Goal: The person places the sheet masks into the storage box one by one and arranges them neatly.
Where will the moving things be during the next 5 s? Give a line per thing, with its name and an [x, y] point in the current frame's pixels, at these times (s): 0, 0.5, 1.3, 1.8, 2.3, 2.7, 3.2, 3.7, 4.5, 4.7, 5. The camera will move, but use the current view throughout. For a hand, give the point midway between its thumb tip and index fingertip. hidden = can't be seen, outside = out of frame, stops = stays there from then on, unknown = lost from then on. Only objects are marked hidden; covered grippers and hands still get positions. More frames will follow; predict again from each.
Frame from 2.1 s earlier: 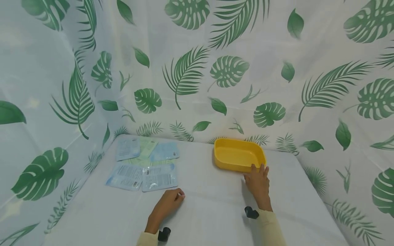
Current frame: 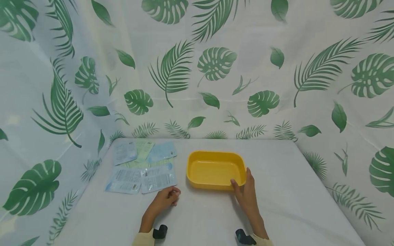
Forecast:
left hand: [186, 193] [186, 191] [164, 183] [157, 182] [157, 181] [158, 184] [154, 185] [152, 186] [145, 182] [141, 181] [143, 178]

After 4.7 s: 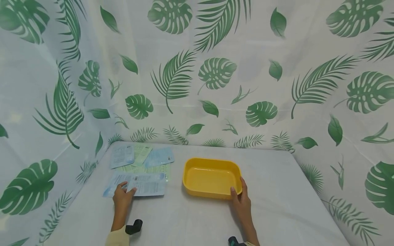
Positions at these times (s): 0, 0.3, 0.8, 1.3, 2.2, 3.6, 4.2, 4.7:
light blue sheet mask packet: [147, 184] [147, 183] [157, 175] [179, 171] [203, 177] [216, 182] stops
left hand: [137, 185] [139, 182] [153, 169] [175, 164] [202, 175] [209, 180] stops

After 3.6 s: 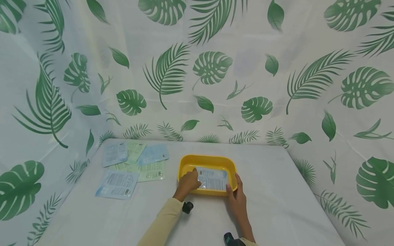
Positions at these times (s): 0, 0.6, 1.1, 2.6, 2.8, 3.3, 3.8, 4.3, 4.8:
left hand: [204, 177] [205, 178] [205, 179] [209, 174] [208, 175] [173, 172] [121, 188] [118, 188] [116, 189]

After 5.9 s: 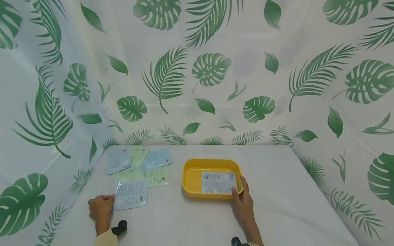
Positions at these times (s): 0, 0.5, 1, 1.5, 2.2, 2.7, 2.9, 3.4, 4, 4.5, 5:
light blue sheet mask packet: [130, 194] [122, 194] [125, 193] [125, 193] [126, 191] [132, 189] [133, 188] [149, 178] [182, 173] [197, 176] [206, 179]
left hand: [118, 198] [106, 196] [113, 193] [119, 195] [118, 195] [125, 191] [126, 189] [144, 178] [176, 165] [198, 170] [204, 174]

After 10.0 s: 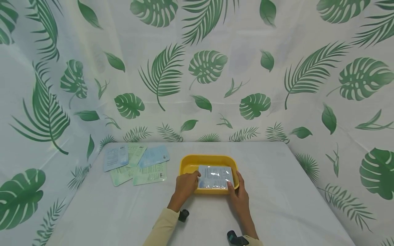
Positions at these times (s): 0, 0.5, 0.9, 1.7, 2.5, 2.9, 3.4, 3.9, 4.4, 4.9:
left hand: [205, 177] [204, 176] [204, 177] [173, 173] [151, 177] [150, 177] [147, 177] [138, 177] [139, 180] [143, 178]

